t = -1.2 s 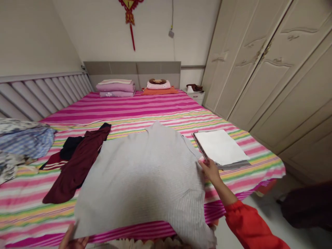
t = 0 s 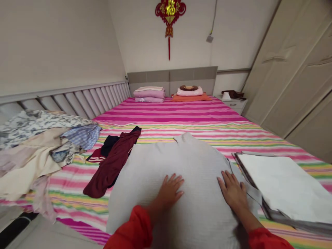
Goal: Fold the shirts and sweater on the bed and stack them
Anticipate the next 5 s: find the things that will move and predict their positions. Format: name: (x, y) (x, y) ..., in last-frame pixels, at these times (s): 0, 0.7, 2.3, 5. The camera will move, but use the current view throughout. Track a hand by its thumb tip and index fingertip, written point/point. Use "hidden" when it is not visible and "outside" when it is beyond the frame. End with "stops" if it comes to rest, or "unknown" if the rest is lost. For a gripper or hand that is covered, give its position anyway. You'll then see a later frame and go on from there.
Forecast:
light grey ribbed sweater: (179, 190) (175, 189) (182, 182) (180, 193)
left hand: (180, 192)/(183, 180) (126, 160)/(129, 158) (157, 145)/(155, 141) (122, 225)/(119, 230)
right hand: (220, 178)/(221, 171) (220, 179)/(222, 173) (220, 177)/(221, 172) outside

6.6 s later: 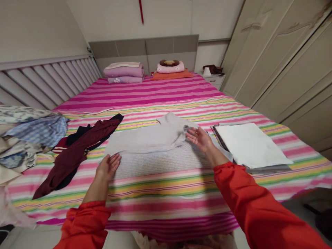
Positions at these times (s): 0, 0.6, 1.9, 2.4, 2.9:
left hand: (110, 155)/(114, 155) (149, 162)/(150, 154) (105, 171)/(107, 157) unknown
right hand: (196, 125)/(190, 127) (187, 157)/(186, 149) (209, 166)/(208, 157) stops

